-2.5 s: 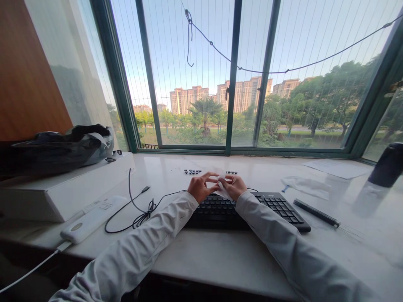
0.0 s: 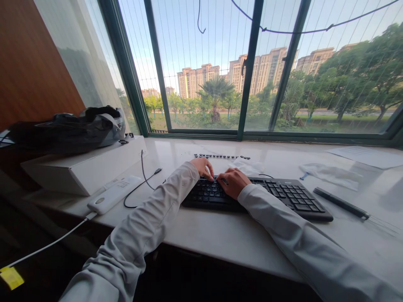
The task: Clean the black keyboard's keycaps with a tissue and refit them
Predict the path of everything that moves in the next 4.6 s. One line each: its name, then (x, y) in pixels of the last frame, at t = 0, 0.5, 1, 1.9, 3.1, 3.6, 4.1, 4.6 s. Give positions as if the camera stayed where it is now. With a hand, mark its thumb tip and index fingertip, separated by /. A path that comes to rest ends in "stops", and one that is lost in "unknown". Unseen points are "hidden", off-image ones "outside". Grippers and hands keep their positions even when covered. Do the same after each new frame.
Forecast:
left hand: (213, 182)/(212, 177) (214, 182)/(215, 176) (213, 182)/(214, 180) (211, 183)/(212, 179) (211, 183)/(212, 179) (211, 183)/(207, 177) (211, 181)/(208, 176) (208, 160)/(206, 160)
right hand: (219, 181)/(219, 182) (219, 180)/(217, 180) (219, 180)/(217, 180) (216, 180)/(216, 181) (217, 181)/(215, 180) (214, 184)/(214, 186) (219, 179)/(217, 179) (243, 174)/(246, 176)

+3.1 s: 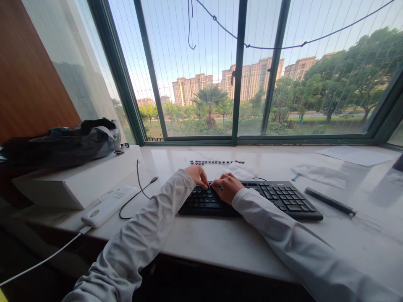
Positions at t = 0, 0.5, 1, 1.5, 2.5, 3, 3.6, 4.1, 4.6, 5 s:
white tissue: (239, 172) (239, 172) (239, 172) (234, 171) (229, 174) (232, 170) (230, 183) (230, 179) (226, 182) (225, 179)
black keycap: hidden hidden hidden hidden (215, 160) (221, 169) (221, 172) (219, 171) (222, 173) (221, 169)
left hand: (207, 189)/(208, 185) (207, 189)/(203, 183) (207, 187)/(204, 182) (204, 166)/(202, 167) (214, 162)/(214, 160) (219, 173)/(221, 170) (222, 173)/(221, 172) (221, 171)/(219, 171) (225, 175)/(224, 173) (223, 172)/(221, 169)
right hand: (212, 186)/(211, 186) (210, 190)/(210, 192) (214, 185)/(212, 184) (238, 178)/(241, 180) (234, 179)/(236, 180) (233, 163)/(232, 168) (223, 174)/(221, 175) (225, 168)/(224, 168) (222, 172)/(220, 171) (224, 169)/(222, 168)

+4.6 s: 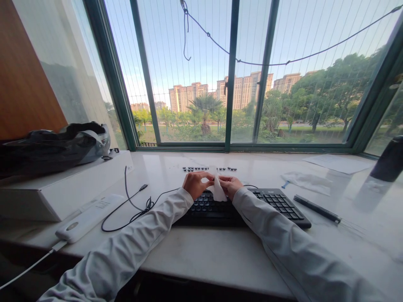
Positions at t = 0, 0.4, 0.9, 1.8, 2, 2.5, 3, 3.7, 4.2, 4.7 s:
white tissue: (218, 190) (217, 187) (216, 188) (223, 186) (226, 185) (219, 184) (236, 183) stops
black keycap: (213, 180) (213, 177) (209, 177) (213, 177) (212, 176) (197, 187) (194, 192) stops
left hand: (216, 183)/(216, 180) (215, 179)/(213, 177) (214, 180)/(211, 178) (216, 180)/(212, 176) (214, 180)/(211, 175) (197, 192)/(196, 186) (196, 193)/(194, 190) (197, 195)/(193, 192) (196, 196)/(193, 193) (195, 198)/(188, 188)
right hand: (214, 179)/(212, 178) (215, 176)/(214, 175) (213, 177)/(209, 181) (221, 171)/(222, 176) (228, 172)/(230, 172) (214, 184)/(211, 180) (210, 192)/(206, 191) (210, 193)/(208, 195) stops

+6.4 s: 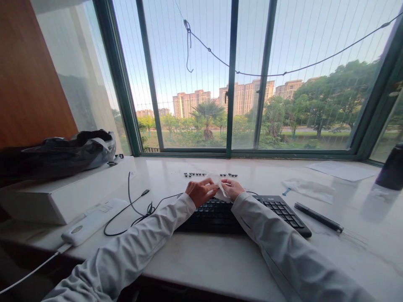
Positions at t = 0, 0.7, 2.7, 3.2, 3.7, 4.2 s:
white tissue: (218, 183) (220, 191) (222, 186) (218, 189) stops
left hand: (217, 191)/(219, 188) (216, 188)/(215, 183) (216, 185)/(217, 179) (216, 186)/(217, 183) stops
right hand: (216, 182)/(217, 183) (215, 187)/(217, 185) (217, 183)/(216, 183) (215, 185)/(216, 192) (217, 185)/(215, 188) (217, 183)/(214, 183)

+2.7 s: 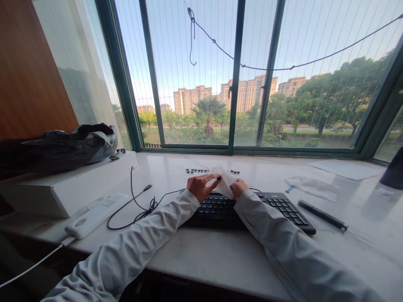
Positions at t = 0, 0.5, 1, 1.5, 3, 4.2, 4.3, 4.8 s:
black keycap: (219, 178) (218, 180) (218, 181) (218, 181) (192, 196) hidden hidden hidden
left hand: (220, 180)/(220, 175) (219, 182)/(221, 178) (221, 182)/(218, 178) (220, 183)/(218, 180) (194, 196)/(192, 193) (192, 175)/(189, 174) (192, 174)/(190, 173) (198, 171)/(198, 172)
right hand: (221, 179)/(219, 179) (219, 181)/(220, 188) (221, 181)/(219, 184) (220, 179)/(217, 179) (225, 188)/(225, 187) (225, 189)/(226, 192) stops

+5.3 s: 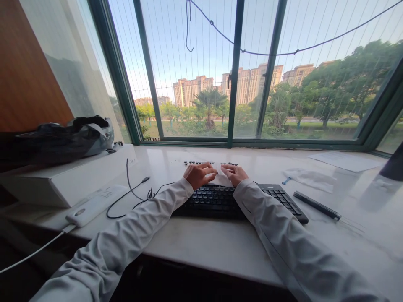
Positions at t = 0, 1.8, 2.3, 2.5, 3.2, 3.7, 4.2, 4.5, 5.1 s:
black keycap: (217, 173) (216, 171) (214, 170) (214, 170) (213, 171) (213, 172) (212, 172) (213, 175) (203, 175)
left hand: (216, 175)/(217, 173) (218, 175)/(216, 170) (216, 174)/(215, 169) (216, 173)/(216, 168) (217, 174)/(214, 169) (217, 177)/(216, 174) (217, 176)/(214, 170) (218, 180)/(216, 174) (204, 179)/(203, 174)

